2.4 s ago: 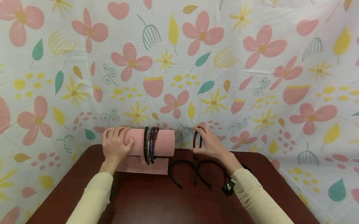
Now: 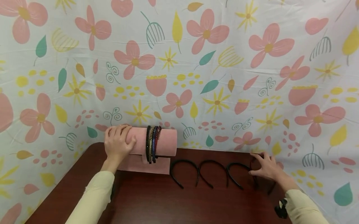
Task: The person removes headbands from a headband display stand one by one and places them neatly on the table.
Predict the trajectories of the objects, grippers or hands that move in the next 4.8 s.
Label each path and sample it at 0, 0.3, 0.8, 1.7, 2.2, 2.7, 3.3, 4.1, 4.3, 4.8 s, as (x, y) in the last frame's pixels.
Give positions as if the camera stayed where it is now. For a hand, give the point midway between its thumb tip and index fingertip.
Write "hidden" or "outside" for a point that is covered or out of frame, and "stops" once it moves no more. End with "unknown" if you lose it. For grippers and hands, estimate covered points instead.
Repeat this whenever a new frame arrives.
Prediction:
dark maroon beaded headband: (263, 174) (264, 176) (269, 179) (270, 181) stops
right hand: (256, 163) (258, 165) (263, 168) (264, 170) (264, 168) (256, 156) (242, 145) (214, 138) (207, 137) (188, 136)

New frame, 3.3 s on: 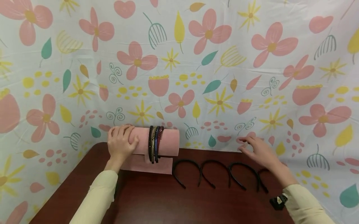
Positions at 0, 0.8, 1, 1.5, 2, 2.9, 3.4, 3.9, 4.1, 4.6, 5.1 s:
red beaded headband: (160, 142) (160, 142) (160, 142) (160, 142) (160, 142) (160, 142) (159, 142) (160, 141) (161, 141) (169, 142) (175, 142)
right hand: (245, 145) (217, 138) (209, 137) (190, 136) (179, 136) (165, 135) (163, 136) (165, 136) (166, 136) (173, 136) (178, 138)

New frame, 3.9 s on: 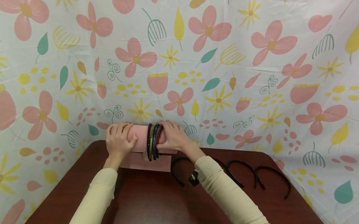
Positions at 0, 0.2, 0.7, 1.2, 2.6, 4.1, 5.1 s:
red beaded headband: (159, 139) (160, 139) (168, 140) (174, 140) (190, 153) (190, 190) (193, 202)
right hand: (164, 134) (165, 134) (172, 134) (177, 136) (188, 149) (186, 185) (185, 197)

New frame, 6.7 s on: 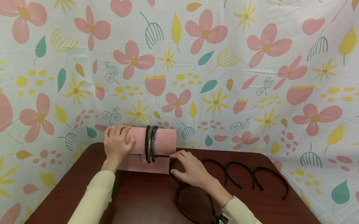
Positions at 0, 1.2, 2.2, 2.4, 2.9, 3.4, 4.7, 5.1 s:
blue beaded headband: (153, 144) (153, 144) (152, 143) (152, 143) (157, 144) (166, 143) (186, 150) (193, 159)
right hand: (176, 164) (165, 142) (158, 136) (158, 137) (161, 138) (169, 137) (187, 146) (193, 154)

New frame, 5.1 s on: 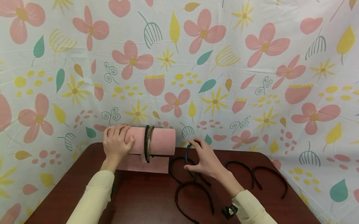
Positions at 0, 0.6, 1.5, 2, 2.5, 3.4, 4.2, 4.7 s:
blue beaded headband: (192, 159) (205, 172) (220, 193) (226, 201) (227, 203) stops
right hand: (192, 153) (202, 165) (214, 184) (217, 192) (218, 193) (210, 177) (198, 161) (190, 152)

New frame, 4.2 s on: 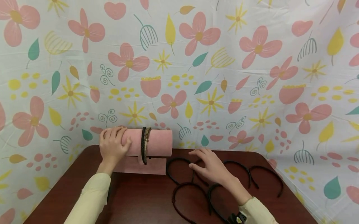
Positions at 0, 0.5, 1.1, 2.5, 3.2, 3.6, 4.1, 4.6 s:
gold beaded headband: (146, 146) (146, 146) (146, 146) (146, 145) (147, 145) (155, 145) (166, 145) (175, 146)
right hand: (195, 161) (187, 152) (176, 145) (152, 136) (151, 139) (157, 140) (167, 141) (176, 142)

